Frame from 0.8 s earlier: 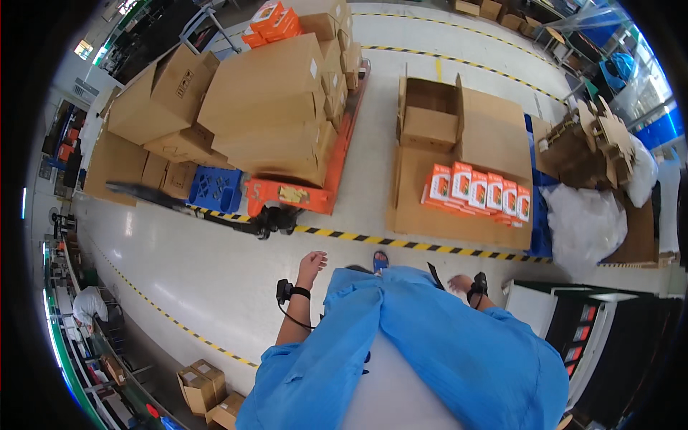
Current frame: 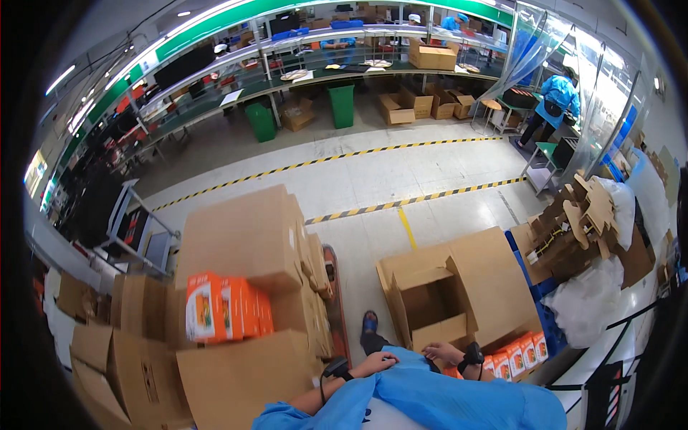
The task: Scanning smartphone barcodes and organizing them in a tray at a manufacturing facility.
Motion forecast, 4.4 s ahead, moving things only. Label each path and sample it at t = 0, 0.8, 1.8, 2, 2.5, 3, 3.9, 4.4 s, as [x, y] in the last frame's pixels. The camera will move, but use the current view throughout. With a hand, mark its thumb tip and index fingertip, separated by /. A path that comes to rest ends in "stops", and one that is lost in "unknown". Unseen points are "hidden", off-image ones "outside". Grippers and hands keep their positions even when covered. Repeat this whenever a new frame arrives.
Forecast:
clear plastic strip curtain: [523, 54] [523, 54] [523, 54] [523, 54] [523, 54] [523, 54] [553, 67] [541, 65]
left hand: [394, 362]/[397, 361] [333, 221]/[334, 225] [403, 143]/[403, 147] [406, 133]/[406, 136] [437, 122]/[435, 124] [496, 116]/[496, 119] [535, 120]/[534, 121] [538, 107]/[538, 108]
right hand: [425, 349]/[422, 353] [411, 234]/[412, 240] [452, 180]/[451, 185] [467, 168]/[465, 171] [480, 161]/[477, 164] [509, 160]/[507, 162] [524, 148]/[521, 149] [539, 149]/[537, 148]

